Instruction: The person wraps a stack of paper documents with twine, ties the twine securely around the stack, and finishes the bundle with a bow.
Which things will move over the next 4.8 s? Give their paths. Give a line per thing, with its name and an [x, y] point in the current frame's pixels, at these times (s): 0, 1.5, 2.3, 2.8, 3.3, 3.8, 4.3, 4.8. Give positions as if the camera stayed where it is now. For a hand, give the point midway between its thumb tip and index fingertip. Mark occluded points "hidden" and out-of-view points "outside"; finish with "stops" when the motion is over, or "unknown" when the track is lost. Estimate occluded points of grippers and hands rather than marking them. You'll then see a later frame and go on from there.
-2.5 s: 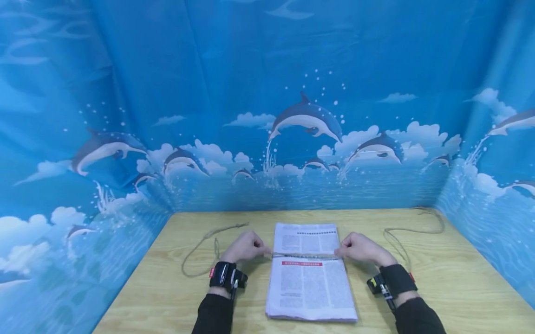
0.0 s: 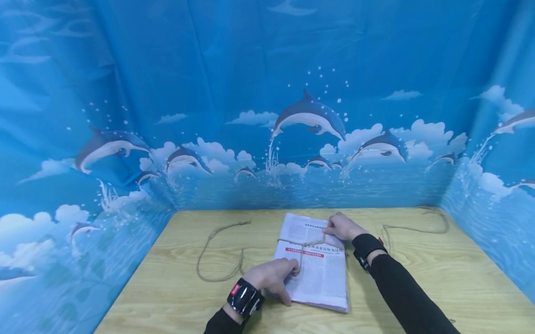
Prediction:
jute twine: [311, 244] [307, 254] [308, 255] [311, 256] stops
left hand: [292, 292] [258, 255] [261, 257] [268, 257] [268, 256] [268, 255] [265, 257] [264, 254]
right hand: [326, 232] [338, 250] [345, 256] stops

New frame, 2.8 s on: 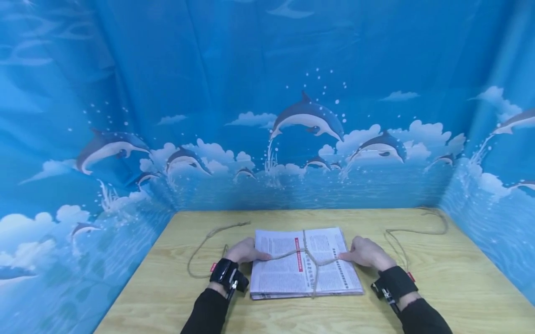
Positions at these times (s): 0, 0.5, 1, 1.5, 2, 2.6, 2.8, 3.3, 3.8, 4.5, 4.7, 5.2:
stack of newspapers: [303, 261] [303, 261] [303, 259] [303, 259] [303, 260] [301, 247] [300, 229] [308, 247] [308, 260] stops
jute twine: [310, 256] [311, 257] [311, 257] [311, 257] [311, 257] [310, 249] [308, 231] [312, 245] [310, 258] stops
left hand: [267, 257] [267, 256] [267, 255] [264, 257] [263, 254] [258, 235] [257, 225] [261, 239] [261, 255] [257, 255] [255, 259] [237, 241]
right hand: [345, 257] [346, 258] [345, 259] [346, 258] [346, 259] [341, 245] [344, 226] [350, 233] [350, 251] [354, 255] [363, 257] [389, 231]

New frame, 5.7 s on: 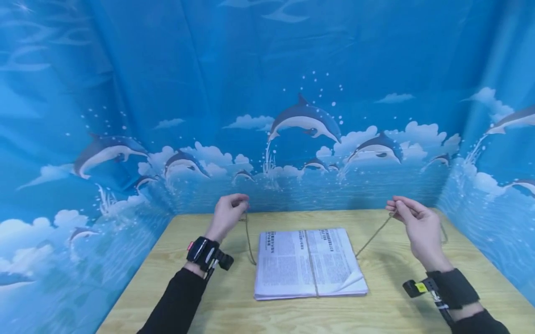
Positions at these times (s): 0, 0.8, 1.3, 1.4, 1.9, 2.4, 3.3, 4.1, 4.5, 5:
jute twine: [310, 260] [311, 259] [314, 272] [311, 257] [307, 246] [308, 246] [314, 254] [309, 248] [309, 246] [311, 254]
left hand: [247, 201] [340, 135] [379, 173] [382, 183] [377, 216] [380, 236] [365, 196] [323, 158] [274, 164] [240, 221]
right hand: [393, 201] [404, 197] [425, 191] [425, 190] [425, 193] [428, 192] [398, 204] [370, 224] [363, 256] [387, 253]

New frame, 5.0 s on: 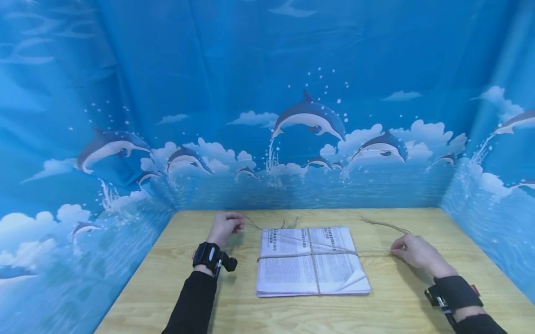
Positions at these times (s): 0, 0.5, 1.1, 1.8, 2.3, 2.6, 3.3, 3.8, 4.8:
left hand: [242, 218] [242, 237] [297, 246] [297, 250] [294, 256] [294, 256] [294, 249] [289, 246] [304, 248]
right hand: [390, 253] [359, 249] [351, 243] [359, 243] [351, 243] [330, 244] [328, 244] [327, 248] [327, 251]

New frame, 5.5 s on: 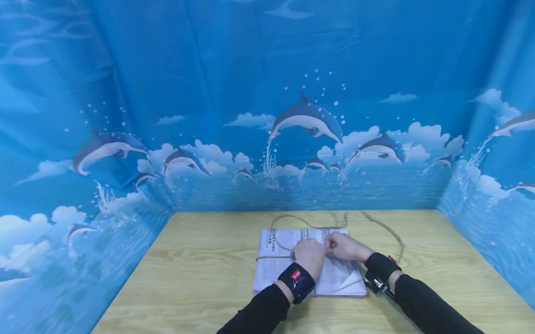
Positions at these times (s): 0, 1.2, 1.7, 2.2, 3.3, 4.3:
jute twine: [322, 251] [314, 250] [310, 257] [311, 259] [314, 252] [314, 251]
right hand: [326, 253] [323, 251] [311, 261] [316, 268] [352, 225] [386, 218]

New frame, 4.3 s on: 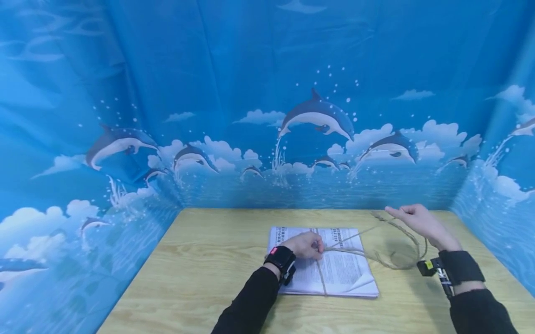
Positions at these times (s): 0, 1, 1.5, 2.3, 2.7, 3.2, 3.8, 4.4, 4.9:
left hand: [320, 256] [342, 260] [331, 244] [267, 222] [243, 233] [243, 244] [240, 230] [283, 237] [291, 240]
right hand: [398, 218] [401, 229] [406, 225] [406, 228] [407, 234] [378, 233] [335, 252] stops

